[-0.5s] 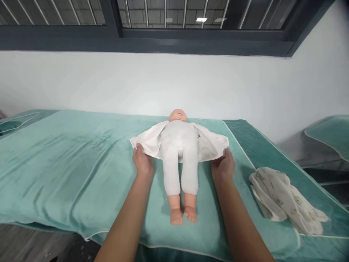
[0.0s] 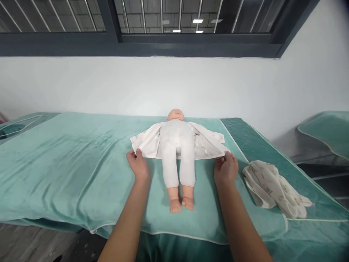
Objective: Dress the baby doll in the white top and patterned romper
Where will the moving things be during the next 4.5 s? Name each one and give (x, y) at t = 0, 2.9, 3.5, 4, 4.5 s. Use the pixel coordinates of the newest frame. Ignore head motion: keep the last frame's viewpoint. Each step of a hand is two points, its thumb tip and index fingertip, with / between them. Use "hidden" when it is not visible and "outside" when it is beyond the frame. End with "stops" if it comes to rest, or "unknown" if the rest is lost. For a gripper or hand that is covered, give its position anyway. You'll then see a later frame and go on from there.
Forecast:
patterned romper: (274, 188) (274, 188) (274, 188) (240, 175) (237, 179)
left hand: (139, 151)/(135, 151) (169, 138)/(165, 132) (162, 147)/(162, 152) (161, 148)/(162, 154) (168, 167)/(171, 167)
right hand: (227, 151)/(228, 154) (189, 131)/(190, 127) (195, 150)/(195, 158) (204, 174)/(205, 165) (209, 173)/(210, 178)

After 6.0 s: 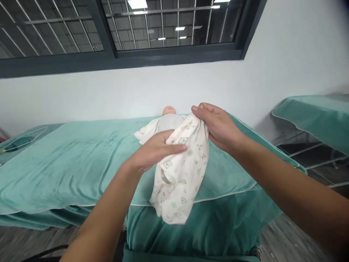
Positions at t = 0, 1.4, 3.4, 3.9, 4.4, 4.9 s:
patterned romper: (181, 169) (176, 165) (174, 165) (172, 155) stops
left hand: (189, 145)/(184, 145) (180, 149)/(183, 141) (183, 148)/(181, 145) (176, 137)/(175, 134) (172, 136)/(172, 137) (175, 129)/(172, 130)
right hand: (190, 108)/(202, 122) (182, 131)/(173, 137) (192, 145)/(189, 145) (188, 136)/(187, 137) (178, 139)/(178, 136) (174, 146)/(175, 147)

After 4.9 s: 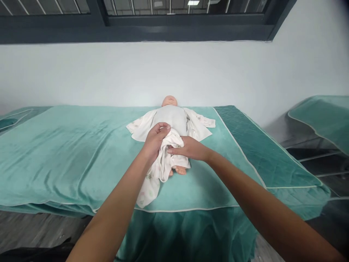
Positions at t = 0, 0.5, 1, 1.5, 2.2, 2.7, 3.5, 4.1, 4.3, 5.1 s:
patterned romper: (165, 159) (167, 159) (168, 158) (166, 152) (169, 154) (166, 158) (178, 176) (169, 174) (165, 170) (163, 155)
left hand: (172, 128)/(168, 128) (169, 123)/(165, 125) (172, 140)/(175, 140) (170, 133)/(166, 135) (169, 147)/(171, 142) (166, 140)/(168, 138) (171, 179)/(170, 180) (158, 166)/(156, 171) (154, 159)/(153, 162) (153, 137)/(154, 137)
right hand: (168, 150)/(171, 150) (163, 153)/(165, 150) (172, 138)/(173, 136) (167, 141)/(166, 142) (170, 138)/(170, 136) (167, 142)/(168, 143) (172, 155)/(169, 155) (169, 159)/(168, 156) (169, 157)/(167, 154) (166, 147)/(164, 145)

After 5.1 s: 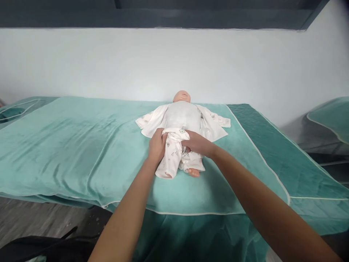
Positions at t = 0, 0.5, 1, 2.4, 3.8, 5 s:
patterned romper: (176, 153) (177, 153) (179, 151) (181, 151) (181, 140) (182, 142)
left hand: (165, 134)/(166, 134) (164, 136)/(165, 134) (165, 135)/(164, 133) (164, 130)/(165, 130) (161, 113)/(160, 115) (171, 114)/(172, 113)
right hand: (181, 145)/(178, 142) (181, 145)/(181, 146) (182, 139)/(179, 139) (183, 132)/(185, 135) (202, 113)/(203, 117) (195, 122)/(196, 121)

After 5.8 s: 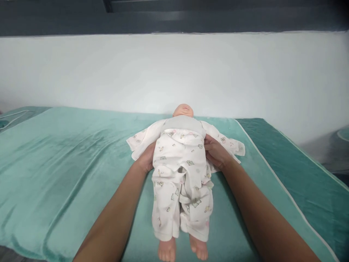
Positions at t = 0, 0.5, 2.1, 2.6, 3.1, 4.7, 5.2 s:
right hand: (197, 147)/(193, 133) (191, 148)/(188, 140) (189, 158)/(183, 145) (192, 149)/(190, 144) (198, 146)/(202, 143) (202, 131)/(203, 136) (195, 128)/(199, 133)

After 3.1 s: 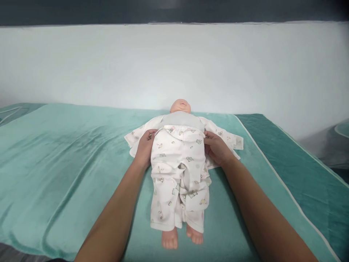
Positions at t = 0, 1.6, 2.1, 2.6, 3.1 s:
left hand: (161, 134)/(161, 133) (166, 125)/(167, 126) (166, 118)/(165, 122) stops
right hand: (197, 142)/(201, 138) (201, 127)/(202, 131) (194, 124)/(198, 128) (192, 119)/(194, 124) (191, 117)/(194, 122)

